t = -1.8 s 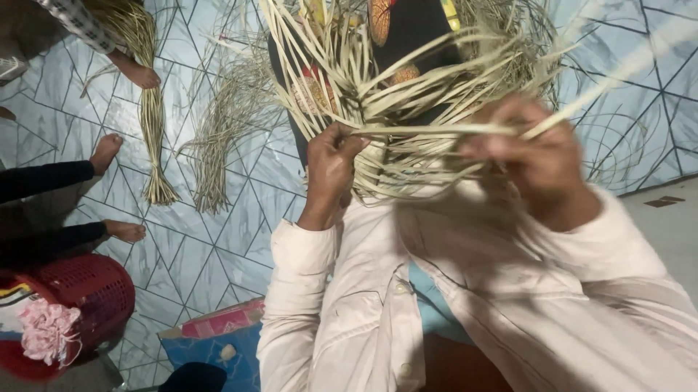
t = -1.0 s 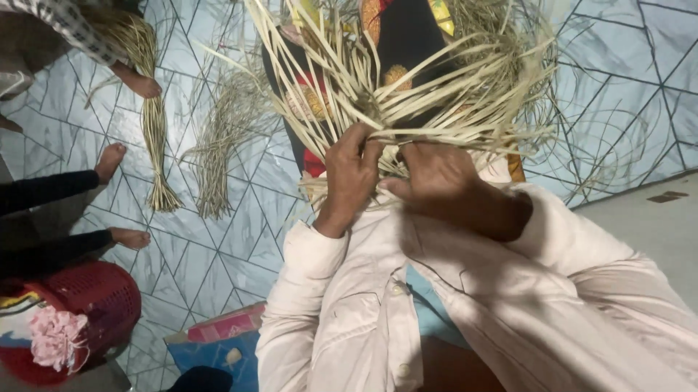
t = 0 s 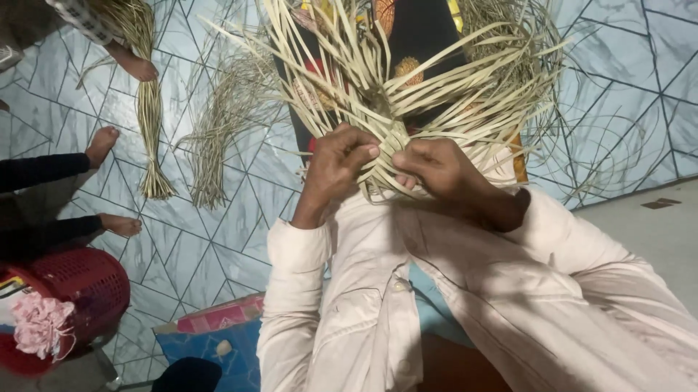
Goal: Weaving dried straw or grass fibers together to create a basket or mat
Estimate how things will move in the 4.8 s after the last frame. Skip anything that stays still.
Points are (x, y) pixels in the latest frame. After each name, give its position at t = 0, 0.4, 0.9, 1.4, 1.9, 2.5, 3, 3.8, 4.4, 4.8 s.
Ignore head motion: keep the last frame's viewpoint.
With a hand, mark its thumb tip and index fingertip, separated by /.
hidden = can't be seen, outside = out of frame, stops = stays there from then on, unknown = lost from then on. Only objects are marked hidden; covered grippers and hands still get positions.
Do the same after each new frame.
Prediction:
partly woven straw basket: (384, 118) (382, 119) (378, 116) (375, 115) (377, 115) (377, 113) (377, 111) (372, 105) (363, 94) (369, 94)
left hand: (375, 149)/(379, 147) (379, 153)/(382, 154) (370, 156)/(371, 158) (363, 161)/(361, 160) (365, 170)/(359, 167) (366, 173)/(358, 161) (323, 152)/(319, 147) (334, 102)/(329, 89) (359, 131)/(350, 134) (369, 126)/(358, 133)
right hand: (395, 158)/(402, 176) (402, 146)/(408, 163) (388, 153)/(390, 161) (380, 164)/(396, 172) (383, 161)/(392, 168) (379, 171)/(399, 178) (373, 185)/(387, 181) (384, 171)/(388, 163) (363, 181)/(373, 172) (396, 156)/(393, 139)

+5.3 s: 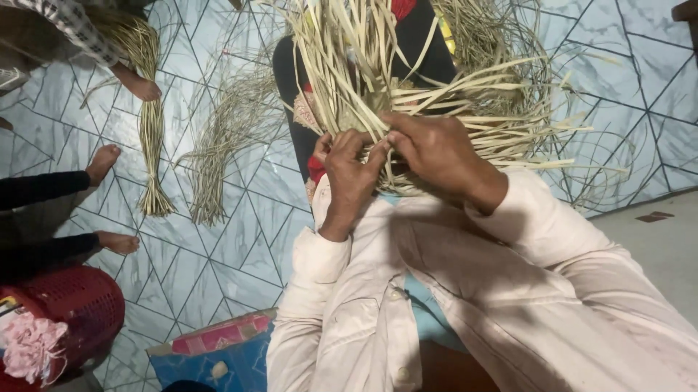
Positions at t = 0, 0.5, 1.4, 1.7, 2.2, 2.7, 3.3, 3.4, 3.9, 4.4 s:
partly woven straw basket: (375, 111) (379, 108) (377, 109) (373, 107) (364, 109) (364, 118) (358, 122) (358, 122) (359, 120) (364, 115)
left hand: (389, 143)/(378, 143) (395, 137)/(380, 142) (360, 170)/(353, 156) (370, 144)/(365, 117) (353, 125)/(349, 120) (356, 153)/(339, 161) (350, 163)/(343, 155) (349, 163)/(343, 155) (346, 161)/(346, 156) (354, 161)/(353, 156)
right hand: (393, 135)/(382, 121) (385, 153)/(384, 146) (289, 239)/(298, 236) (279, 242)/(291, 243) (369, 152)/(379, 143) (377, 150)/(376, 143) (374, 154)/(373, 145) (374, 154)/(374, 146) (378, 155)/(381, 148) (361, 166)/(367, 157)

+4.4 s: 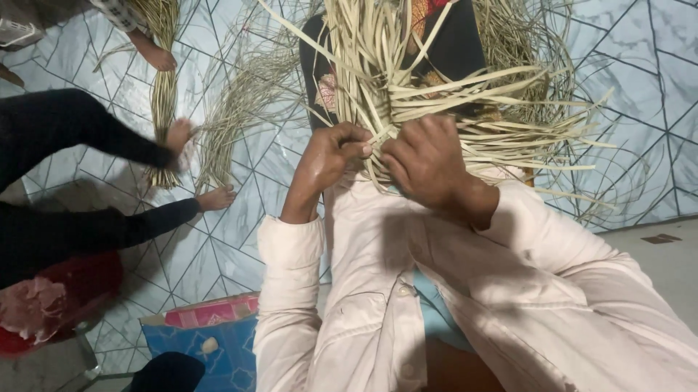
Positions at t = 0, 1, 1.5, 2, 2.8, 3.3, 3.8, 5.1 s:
left hand: (371, 152)/(370, 148) (373, 146)/(369, 142) (370, 154)/(366, 146) (367, 161)/(365, 148) (366, 141)/(360, 143) (366, 153)/(365, 148) (361, 153)/(361, 149) (350, 138)/(350, 138)
right hand: (379, 158)/(385, 150) (383, 151)/(393, 150) (379, 154)/(390, 157) (380, 151)/(393, 153) (377, 164)/(387, 160) (388, 144)/(373, 134) (352, 130)/(362, 130) (415, 168)/(415, 163)

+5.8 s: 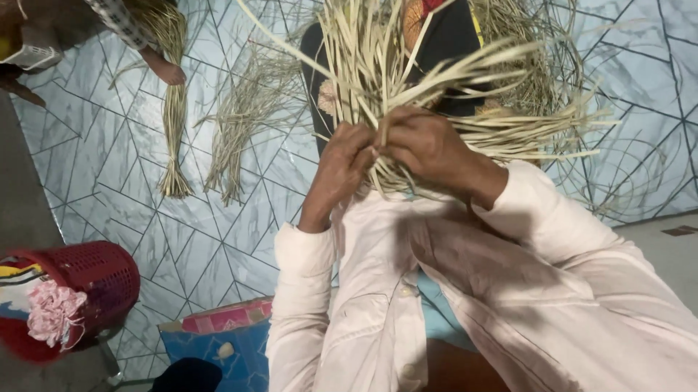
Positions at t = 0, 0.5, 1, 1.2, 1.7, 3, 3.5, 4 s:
partly woven straw basket: (382, 111) (387, 111) (385, 113) (383, 111) (380, 109) (391, 118) (394, 119) (390, 125)
left hand: (377, 149)/(381, 152) (372, 139)/(379, 138) (368, 145)/(368, 142) (369, 142)/(369, 140) (361, 140)/(364, 143) (382, 148)/(380, 146) (380, 148)/(376, 149) (379, 150)/(374, 154)
right hand: (380, 155)/(379, 148) (411, 135)/(407, 129) (402, 143)/(394, 129) (387, 136)/(380, 133) (358, 134)/(366, 129) (390, 147)/(404, 157) (391, 118)/(388, 116) (378, 128)/(388, 119)

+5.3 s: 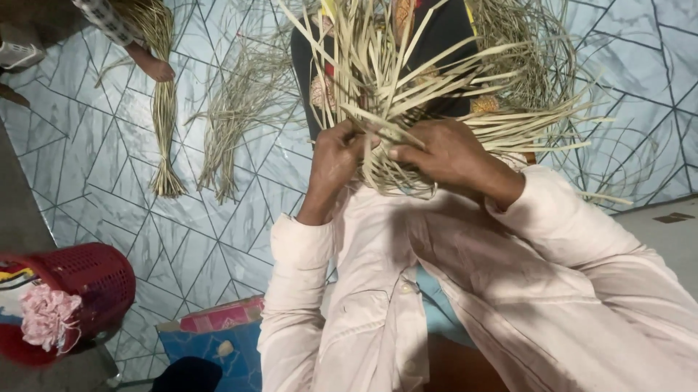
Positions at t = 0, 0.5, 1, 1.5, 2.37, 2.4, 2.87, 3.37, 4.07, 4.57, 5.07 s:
left hand: (377, 142)/(373, 139) (371, 139)/(364, 142) (382, 146)/(372, 146) (373, 140)/(377, 143) (372, 142)/(364, 146) (372, 144)/(363, 147) (353, 140)/(351, 141) (377, 149)/(385, 135) (382, 139)/(385, 142) (265, 67)/(293, 83) (375, 160)/(366, 154)
right hand: (398, 154)/(419, 154) (370, 117)/(380, 136) (337, 101)/(340, 109) (400, 113)/(389, 115) (394, 151)/(397, 153) (393, 153)/(397, 155) (423, 191)/(420, 183) (587, 169)/(631, 96) (390, 177)/(401, 142) (394, 166)/(397, 142) (390, 138)/(379, 126)

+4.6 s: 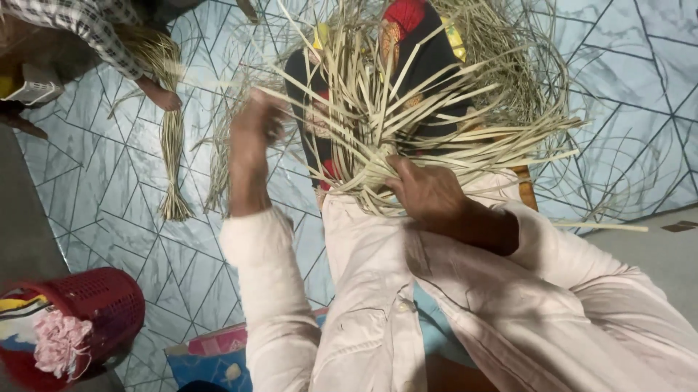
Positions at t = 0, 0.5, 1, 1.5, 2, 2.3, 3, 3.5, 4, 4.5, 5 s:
left hand: (258, 93)/(286, 106) (369, 176)/(360, 171) (359, 184)/(357, 184) (363, 187)/(358, 184) (377, 179)/(372, 178) (368, 171)/(361, 174) (351, 182)/(352, 168) (358, 182)/(351, 180) (357, 180)/(349, 178) (353, 179)/(346, 180) (360, 179)/(354, 174)
right hand: (387, 181)/(389, 158) (379, 156)/(369, 144) (369, 177)/(371, 178) (374, 174)/(370, 174) (383, 199)/(381, 172) (398, 184)/(390, 171) (394, 135)/(385, 121) (371, 151)/(356, 152) (378, 168)/(375, 169) (363, 172)/(376, 167) (369, 173)/(379, 166)

